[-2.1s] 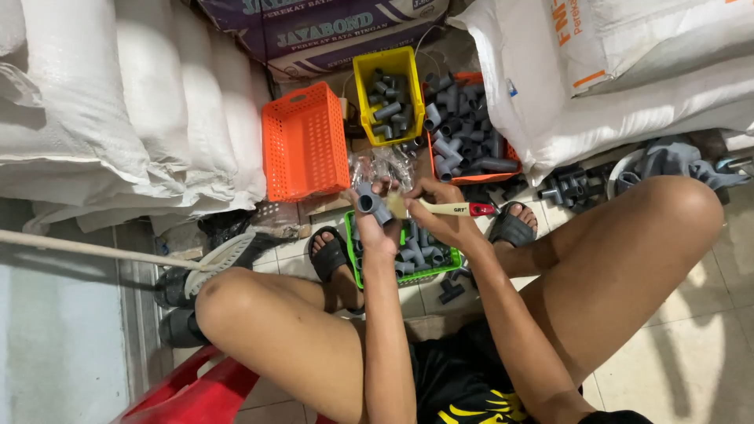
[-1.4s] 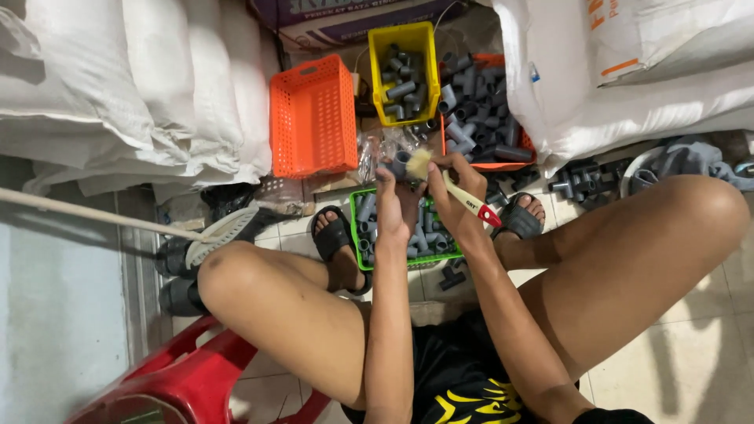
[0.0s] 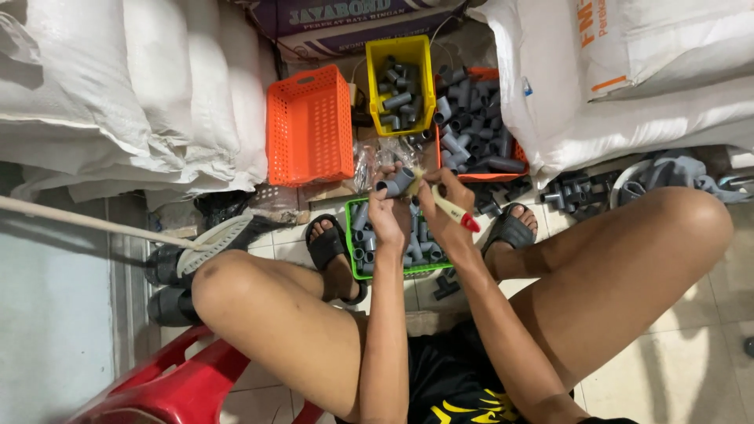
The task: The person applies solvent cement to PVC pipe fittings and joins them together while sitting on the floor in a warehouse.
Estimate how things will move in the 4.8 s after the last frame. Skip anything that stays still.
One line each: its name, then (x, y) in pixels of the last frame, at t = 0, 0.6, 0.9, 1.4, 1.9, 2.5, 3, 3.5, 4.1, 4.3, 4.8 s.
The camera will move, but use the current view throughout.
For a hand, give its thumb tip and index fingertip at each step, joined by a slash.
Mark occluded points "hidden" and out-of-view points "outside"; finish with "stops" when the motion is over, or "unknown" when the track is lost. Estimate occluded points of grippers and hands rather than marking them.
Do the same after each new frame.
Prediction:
gray PVC tee fitting: (396, 184) (392, 187) (399, 177) (393, 183) (393, 181) (387, 185) (385, 180) (384, 191) (385, 201) (386, 203) (386, 188)
paintbrush with red-tipped cream handle: (445, 204) (432, 217) (438, 209) (437, 212) (434, 211) (426, 214) (436, 209) (433, 215) (428, 207) (431, 202) (432, 208)
left hand: (382, 178)/(384, 164) (384, 185)/(394, 179) (384, 177)/(393, 170) (384, 180)/(393, 173) (391, 175)/(399, 174) (372, 172)/(371, 167) (388, 177)/(390, 164) (394, 177)/(387, 177) (404, 189)/(392, 178) (402, 194)/(397, 193) (408, 180)/(387, 170)
right hand: (425, 182)/(423, 180) (401, 190)/(402, 188) (415, 187)/(415, 184) (410, 188)/(412, 187) (408, 184)/(409, 181) (408, 190)/(408, 190) (418, 187)/(419, 190) (405, 190)/(408, 189) (401, 190)/(401, 189) (407, 185)/(406, 182) (410, 186)/(413, 186)

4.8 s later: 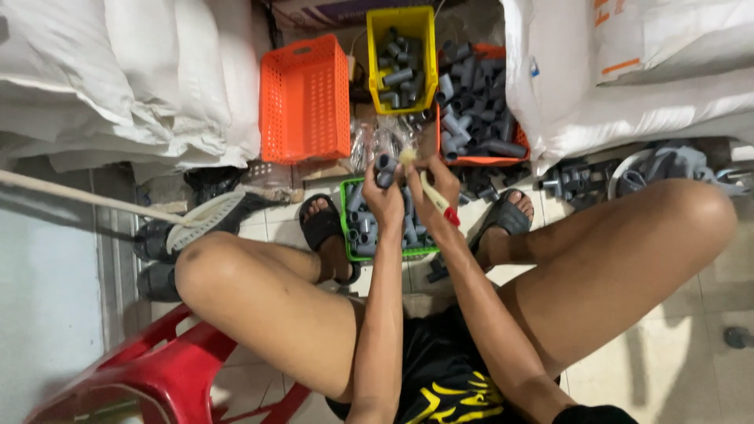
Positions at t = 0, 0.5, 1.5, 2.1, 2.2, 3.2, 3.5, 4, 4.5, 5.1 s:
paintbrush with red-tipped cream handle: (431, 192) (430, 191) (446, 174) (451, 176) (444, 181) stops
left hand: (407, 162)/(385, 152) (390, 153)/(385, 150) (375, 158)/(388, 145) (378, 167)/(387, 147) (378, 169)/(386, 148) (376, 173)/(384, 147) (381, 173)/(388, 147) (382, 171)/(391, 146) (373, 161)/(386, 146) (379, 162)/(386, 154)
right hand: (410, 168)/(412, 169) (400, 166)/(402, 166) (416, 159)/(415, 152) (428, 159)/(424, 155) (413, 170)/(411, 163) (408, 177)/(406, 169) (416, 168)/(416, 163) (404, 171)/(404, 167) (414, 166)/(413, 161) (417, 171)/(414, 161)

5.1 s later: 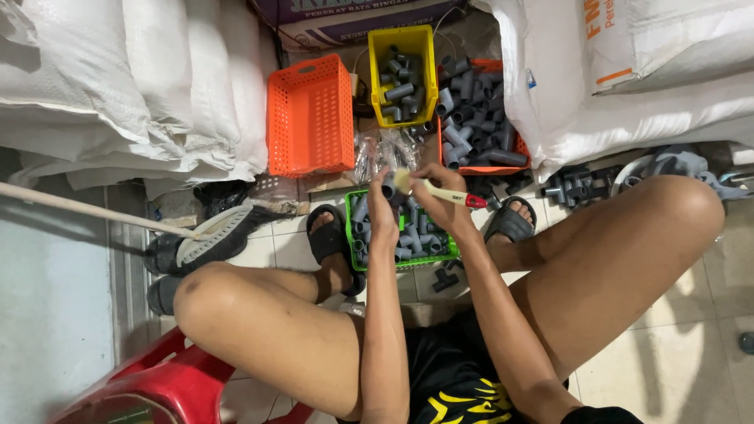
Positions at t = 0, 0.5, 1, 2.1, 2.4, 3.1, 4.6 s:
gray PVC tee fitting: (391, 186) (383, 178) (400, 193) (377, 216) (382, 216) (372, 204) (388, 187)
paintbrush with red-tipped cream handle: (441, 192) (463, 191) (469, 184) (439, 193) (416, 201) (372, 226) (412, 199)
left hand: (379, 175)/(385, 166) (386, 174)/(381, 174) (387, 176)/(390, 175) (365, 172)/(383, 179) (378, 173)/(388, 181) (377, 192)/(377, 182) (360, 176)/(394, 162)
right hand: (415, 182)/(412, 172) (427, 173)/(424, 165) (420, 174)/(420, 171) (404, 198)/(402, 193) (401, 196)/(400, 192) (390, 189)/(383, 180) (399, 201)/(391, 194)

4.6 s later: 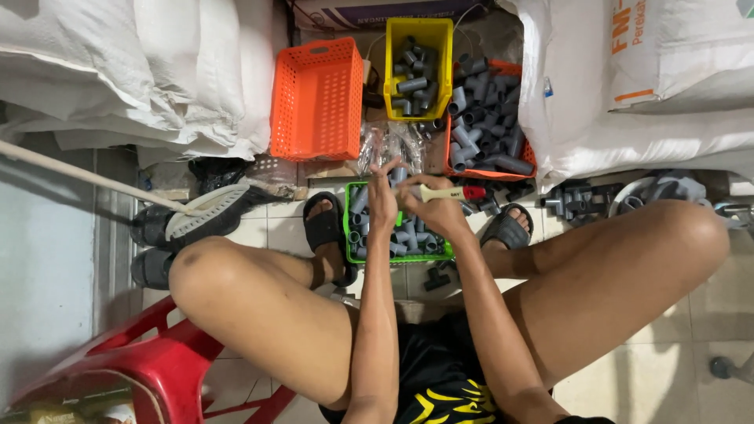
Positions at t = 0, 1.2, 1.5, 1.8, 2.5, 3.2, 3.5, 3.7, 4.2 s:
paintbrush with red-tipped cream handle: (442, 193) (433, 197) (452, 196) (438, 210) stops
short dark gray PVC pipe piece: hidden hidden hidden hidden (420, 183) (437, 184) (428, 185) (432, 187) (428, 191)
left hand: (370, 165)/(405, 155) (379, 162)/(387, 171) (380, 165)/(381, 169) (384, 169)/(376, 170) (391, 177)/(387, 180) (410, 173)/(420, 191) (404, 171)/(408, 190) stops
right hand: (406, 194)/(399, 186) (425, 209)/(433, 216) (447, 203)/(468, 194) (413, 235)/(416, 212) (412, 193)/(422, 173) (426, 183)/(428, 184) (416, 191)/(421, 179) (423, 184)/(425, 189) (415, 196)/(419, 185)

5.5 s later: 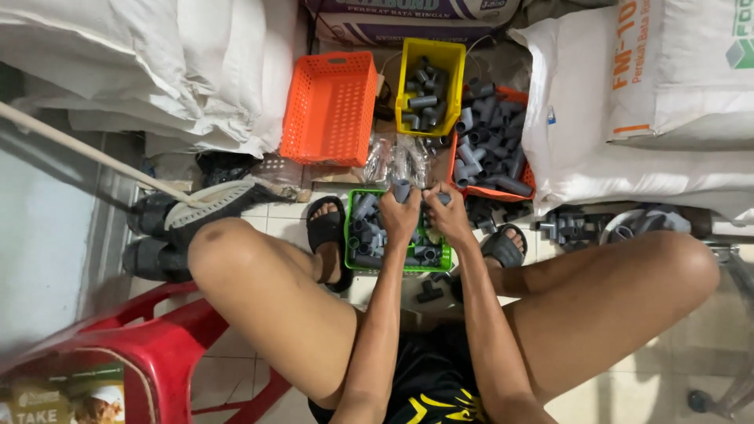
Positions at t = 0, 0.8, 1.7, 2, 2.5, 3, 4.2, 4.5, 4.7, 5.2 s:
gray PVC tee fitting: (402, 192) (398, 191) (393, 198) (392, 197) (395, 193) (386, 182) (375, 189) (368, 190) (371, 185) (378, 187)
short dark gray PVC pipe piece: (441, 199) (438, 201) (427, 205) (425, 203) (431, 193) (411, 195) (397, 207) stops
left hand: (415, 187)/(414, 194) (412, 192)/(409, 201) (408, 196)/(406, 202) (408, 196)/(405, 196) (383, 183)/(385, 186) (374, 161)/(391, 166) (382, 163)/(371, 167) (358, 168)/(362, 175) (363, 164)/(362, 168) (372, 165)/(371, 168)
right hand: (426, 190)/(429, 198) (423, 195)/(428, 204) (416, 196)/(419, 206) (416, 197)/(416, 204) (417, 195)/(422, 176) (405, 197)/(412, 190) (387, 210)/(391, 193) (388, 205)/(394, 194) stops

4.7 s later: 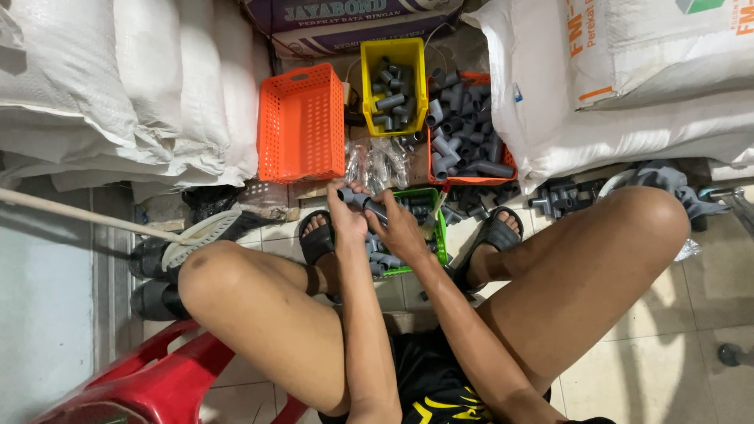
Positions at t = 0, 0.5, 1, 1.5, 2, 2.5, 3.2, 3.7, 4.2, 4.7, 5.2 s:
gray PVC tee fitting: (353, 198) (359, 198) (375, 192) (383, 192) (377, 190) (377, 186) (377, 182) (381, 184) (377, 181) (368, 204) (368, 196)
short dark gray PVC pipe piece: (376, 210) (379, 210) (399, 204) (404, 206) (399, 203) (401, 200) (401, 196) (403, 201) (404, 198) (392, 214) (396, 199)
left hand: (341, 178)/(341, 183) (349, 178)/(349, 181) (369, 170)/(367, 170) (373, 170)/(370, 172) (368, 172)/(367, 173) (368, 168)/(365, 167) (371, 166)/(368, 162) (371, 168)/(369, 162) (375, 167)/(372, 165) (343, 175)/(358, 179) (376, 179)/(372, 184)
right hand: (370, 215)/(376, 203) (372, 211)/(380, 204) (393, 197)/(393, 206) (401, 193)/(399, 206) (392, 195)/(398, 198) (393, 193)/(399, 195) (401, 187)/(401, 197) (390, 201)/(401, 191) (395, 192)/(400, 196) (380, 220)/(386, 209) (389, 209)/(387, 194)

